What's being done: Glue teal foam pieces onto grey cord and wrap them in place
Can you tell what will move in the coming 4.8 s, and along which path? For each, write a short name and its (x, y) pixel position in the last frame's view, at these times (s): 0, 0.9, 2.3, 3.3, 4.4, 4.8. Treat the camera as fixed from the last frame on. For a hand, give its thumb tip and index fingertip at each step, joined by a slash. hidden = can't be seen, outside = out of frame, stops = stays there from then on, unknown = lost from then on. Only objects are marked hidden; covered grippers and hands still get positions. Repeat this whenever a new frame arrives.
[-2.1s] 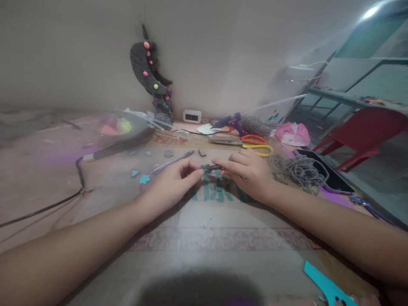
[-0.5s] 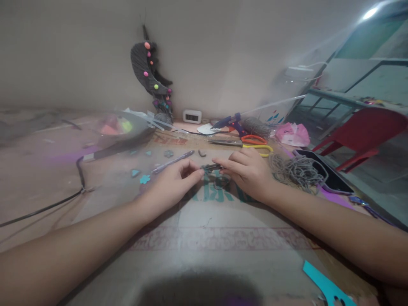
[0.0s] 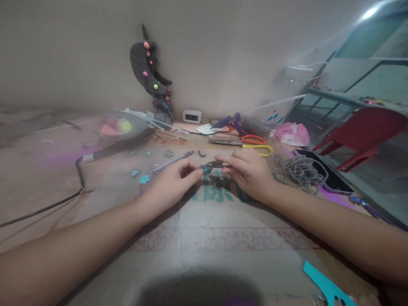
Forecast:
teal foam flower with grey cord: (206, 170) (206, 169) (218, 190) (220, 197) (213, 184) (213, 176)
pink thread snips: (224, 164) hidden (240, 134) (310, 82) (226, 154) (226, 154)
left hand: (204, 170)/(198, 177) (204, 170)/(199, 176) (216, 191)/(211, 198) (214, 196)/(211, 199) (204, 175)/(211, 171) (211, 176)/(209, 184)

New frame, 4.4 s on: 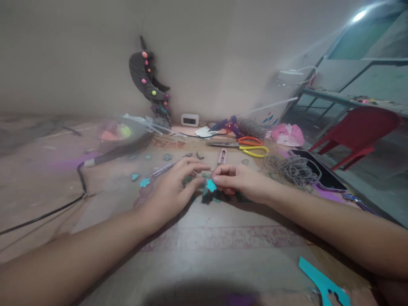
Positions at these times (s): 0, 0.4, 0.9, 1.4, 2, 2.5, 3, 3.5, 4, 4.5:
teal foam flower with grey cord: (211, 185) (211, 178) stops
left hand: (202, 176)/(209, 173) (209, 178)/(207, 186) (207, 177)/(205, 184) stops
right hand: (210, 179)/(216, 185) (210, 173)/(215, 176) (210, 176)/(214, 182) (211, 174)/(219, 187) (215, 166)/(217, 173) (214, 171)/(217, 175) (209, 179)/(212, 184) (215, 168)/(215, 179) (208, 179)/(211, 181) (213, 172)/(212, 181)

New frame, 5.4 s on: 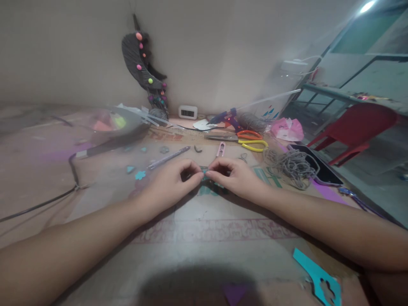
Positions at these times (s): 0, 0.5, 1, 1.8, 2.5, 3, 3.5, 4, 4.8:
left hand: (203, 173)/(201, 180) (202, 172)/(199, 179) (202, 170)/(199, 177) (203, 173)/(202, 176) (203, 172)/(203, 166) (204, 174)/(199, 176) (200, 166)/(202, 172) (203, 173)/(202, 176) (199, 176)/(201, 177)

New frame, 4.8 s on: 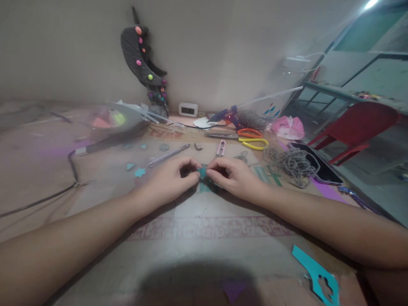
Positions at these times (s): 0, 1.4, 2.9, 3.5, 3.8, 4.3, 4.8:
teal foam flower with grey cord: (203, 173) (205, 168) (202, 161) (206, 166) (208, 163) (209, 156) (224, 146)
pink thread snips: (221, 149) (221, 149) (222, 143) (225, 141) stops
left hand: (199, 173)/(201, 175) (202, 166)/(198, 175) (197, 159)/(196, 166) (199, 160)/(200, 166) (190, 159)/(191, 159) (180, 159)/(188, 156) (170, 149)/(169, 131)
right hand: (207, 172)/(208, 178) (210, 164)/(211, 174) (220, 161)/(217, 160) (209, 165)/(211, 171) (210, 162)/(212, 166) (213, 154)/(215, 160) (228, 145)/(229, 150)

